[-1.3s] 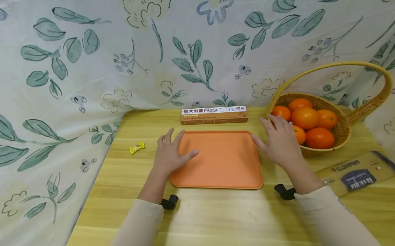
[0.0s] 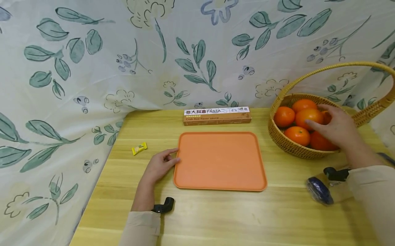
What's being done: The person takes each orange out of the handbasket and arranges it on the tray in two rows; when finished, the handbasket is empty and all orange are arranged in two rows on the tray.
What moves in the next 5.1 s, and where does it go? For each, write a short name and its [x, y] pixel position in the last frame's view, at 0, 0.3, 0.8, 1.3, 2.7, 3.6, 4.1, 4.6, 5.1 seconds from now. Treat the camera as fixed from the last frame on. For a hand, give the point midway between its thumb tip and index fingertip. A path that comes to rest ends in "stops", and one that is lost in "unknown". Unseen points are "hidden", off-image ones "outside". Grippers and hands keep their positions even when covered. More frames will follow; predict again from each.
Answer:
orange: [309, 119] [309, 119] [308, 118] [308, 118] [289, 116] [239, 139] [221, 144] [198, 144] [185, 137]
right hand: [318, 112] [316, 111] [313, 114] [312, 114] [288, 113] [239, 137] [221, 142] [199, 142] [187, 135]

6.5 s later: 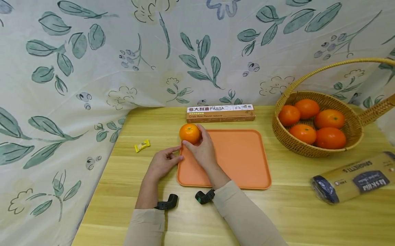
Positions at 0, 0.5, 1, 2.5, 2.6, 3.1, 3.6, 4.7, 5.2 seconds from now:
orange: [302, 135] [302, 135] [302, 135] [302, 135] [302, 135] [302, 135] [303, 132] [304, 123] [282, 126]
right hand: [193, 132] [204, 132] [217, 142] [306, 128] [306, 128] [305, 128] [303, 130] [305, 120] [281, 124]

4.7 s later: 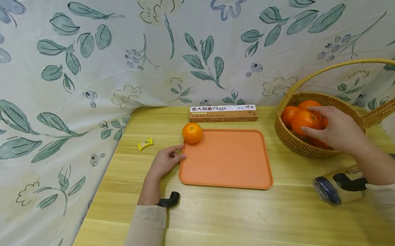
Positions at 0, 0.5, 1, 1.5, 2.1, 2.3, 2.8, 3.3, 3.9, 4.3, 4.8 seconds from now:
orange: [306, 123] [284, 126] [262, 136] [239, 142] [225, 134] [223, 135] stops
right hand: [308, 120] [283, 124] [262, 133] [240, 138] [227, 130] [225, 130] [225, 131] [224, 131] [229, 130] [240, 141] [261, 147]

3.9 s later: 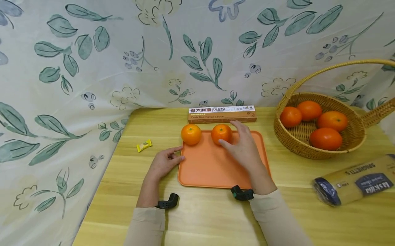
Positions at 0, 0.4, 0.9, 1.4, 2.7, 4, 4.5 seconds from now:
orange: [326, 139] [326, 139] [326, 139] [326, 139] [322, 138] [318, 124] [294, 132]
right hand: [228, 131] [239, 142] [260, 148] [299, 140] [325, 138] [318, 120] [295, 129]

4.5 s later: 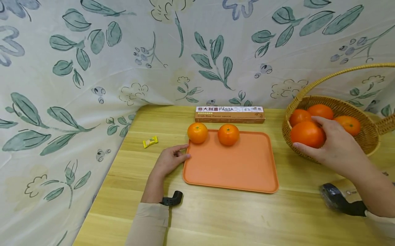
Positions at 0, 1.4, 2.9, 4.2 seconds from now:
orange: [307, 135] [261, 133] stops
right hand: [306, 132] [266, 132] [267, 133] [310, 133]

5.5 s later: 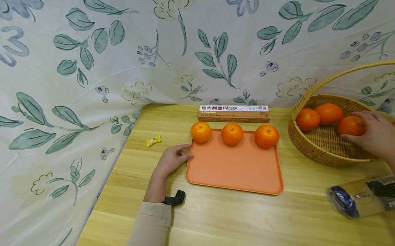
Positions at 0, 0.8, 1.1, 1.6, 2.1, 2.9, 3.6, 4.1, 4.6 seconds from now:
orange: [352, 126] [350, 126] [350, 126] [351, 126] [353, 126] [333, 131] [290, 141] [262, 155] [235, 165]
right hand: [356, 121] [355, 123] [354, 123] [354, 121] [357, 121] [333, 128] [289, 142] [262, 154] [235, 164]

